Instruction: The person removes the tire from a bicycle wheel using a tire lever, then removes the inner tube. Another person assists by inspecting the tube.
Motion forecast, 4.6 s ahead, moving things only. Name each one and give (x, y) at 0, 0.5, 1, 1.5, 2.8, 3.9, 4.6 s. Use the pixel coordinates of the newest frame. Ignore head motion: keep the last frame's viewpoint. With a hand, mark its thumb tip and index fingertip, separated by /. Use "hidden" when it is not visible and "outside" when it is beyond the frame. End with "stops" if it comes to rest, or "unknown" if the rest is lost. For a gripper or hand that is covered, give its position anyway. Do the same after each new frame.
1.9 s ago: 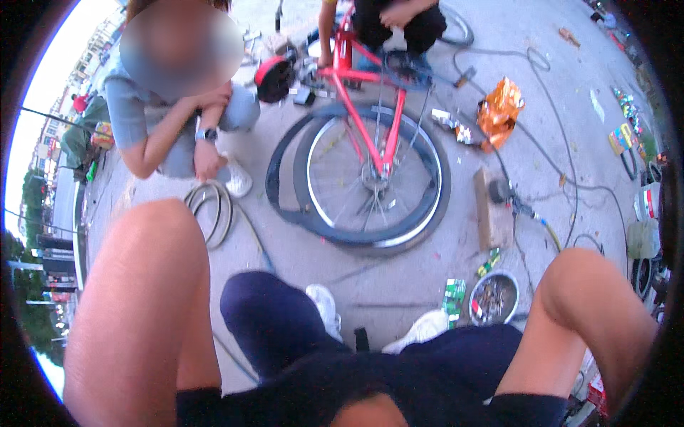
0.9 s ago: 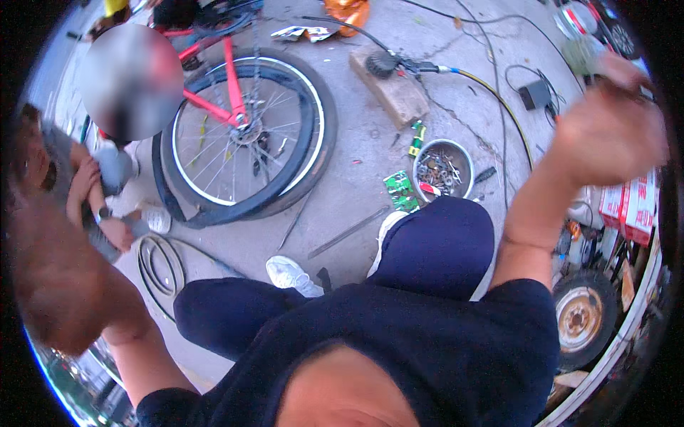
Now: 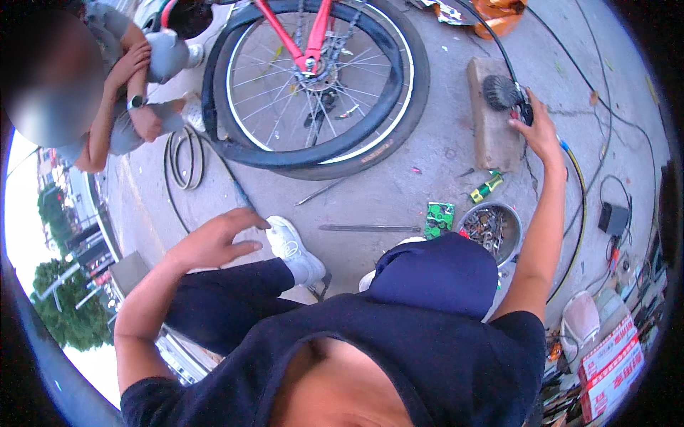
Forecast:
tire inflator with gauge and hose: (504, 94) (528, 96) (544, 134) stops
black bicycle inner tube: (294, 160) (294, 160) (285, 157) (284, 173) (271, 175) stops
left hand: (257, 244)/(262, 226) (193, 139)/(212, 145) (203, 127)/(213, 130) (202, 140)/(206, 146) (242, 227)/(243, 203) (286, 218)/(308, 194) (293, 195)/(313, 165)
right hand: (513, 121)/(530, 90) (540, 114)/(545, 91) (558, 147)/(564, 133) (421, 127)/(411, 96) (394, 185)/(387, 179) (343, 262)/(345, 255) (329, 248)/(329, 227)

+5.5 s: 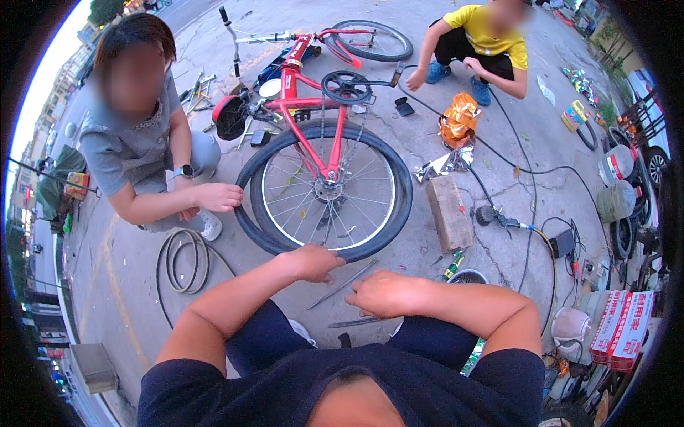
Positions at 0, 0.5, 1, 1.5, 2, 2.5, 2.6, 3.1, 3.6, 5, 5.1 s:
left hand: (327, 283)/(342, 264) (330, 289)/(344, 269) (333, 290)/(345, 271) (337, 306)/(347, 290) (341, 306)/(347, 293) (340, 304)/(347, 288) (340, 304)/(346, 288) (294, 232)/(281, 218) (338, 302)/(338, 287) (333, 296)/(339, 277) (333, 294)/(338, 275)
right hand: (366, 314)/(361, 301) (371, 311)/(369, 302) (372, 314)/(370, 302) (380, 322)/(375, 308) (382, 322)/(379, 309) (384, 320)/(383, 307) (384, 320)/(382, 307) (380, 319)/(381, 307) (379, 317)/(382, 305) (377, 325)/(377, 312) (378, 324)/(377, 312)

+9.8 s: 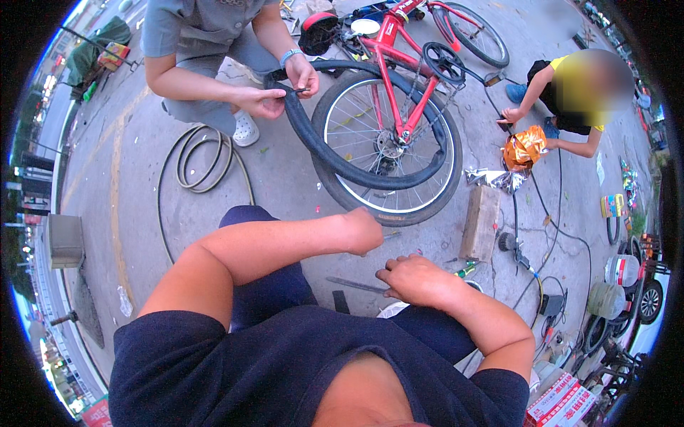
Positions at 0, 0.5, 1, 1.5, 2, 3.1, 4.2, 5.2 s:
tire inflator with gauge and hose: (509, 242) (509, 242) (509, 242) (509, 242) (509, 242) (504, 243) (521, 320) (475, 323)
left hand: (358, 257)/(363, 242) (354, 253)/(364, 239) (339, 267)/(340, 252) (331, 237)/(345, 221) (329, 247)/(345, 230) (338, 248)/(348, 234) (328, 245)/(344, 232) (337, 236)/(352, 225)
right hand: (390, 295)/(389, 280) (387, 294)/(386, 280) (382, 292)/(384, 287) (396, 323)/(397, 318) (480, 225)/(484, 223) (515, 237)/(515, 236) (528, 294)/(525, 301) (469, 311)/(478, 308)

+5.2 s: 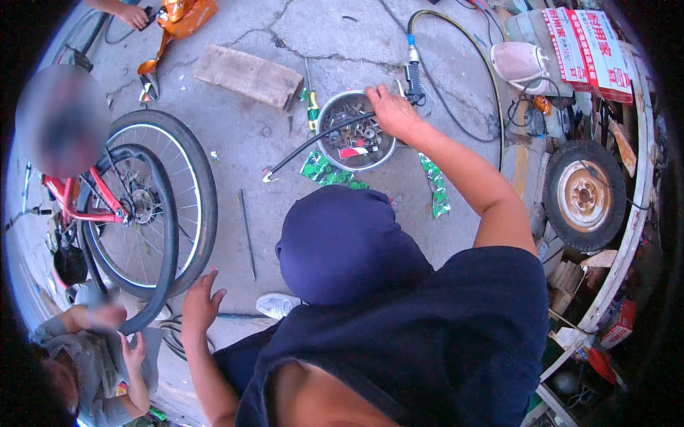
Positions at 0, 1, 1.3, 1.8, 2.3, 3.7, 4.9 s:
tire inflator with gauge and hose: (398, 107) (399, 80) (417, 92) hidden hidden hidden hidden
metal bowl of small parts: (356, 131) (393, 80) (392, 72) (380, 82) (358, 100) stops
left hand: (223, 294)/(215, 273) (229, 292)/(217, 274) (235, 300)/(222, 283) (241, 288)/(229, 273) (240, 282)/(228, 265) (236, 268)/(228, 259) (228, 270)/(210, 244)
right hand: (376, 111)/(377, 96) (393, 78)/(387, 70) (409, 91)/(401, 80) (241, 205)/(202, 191) (285, 292)/(268, 287) (275, 277)/(256, 270) (273, 279)/(269, 273)

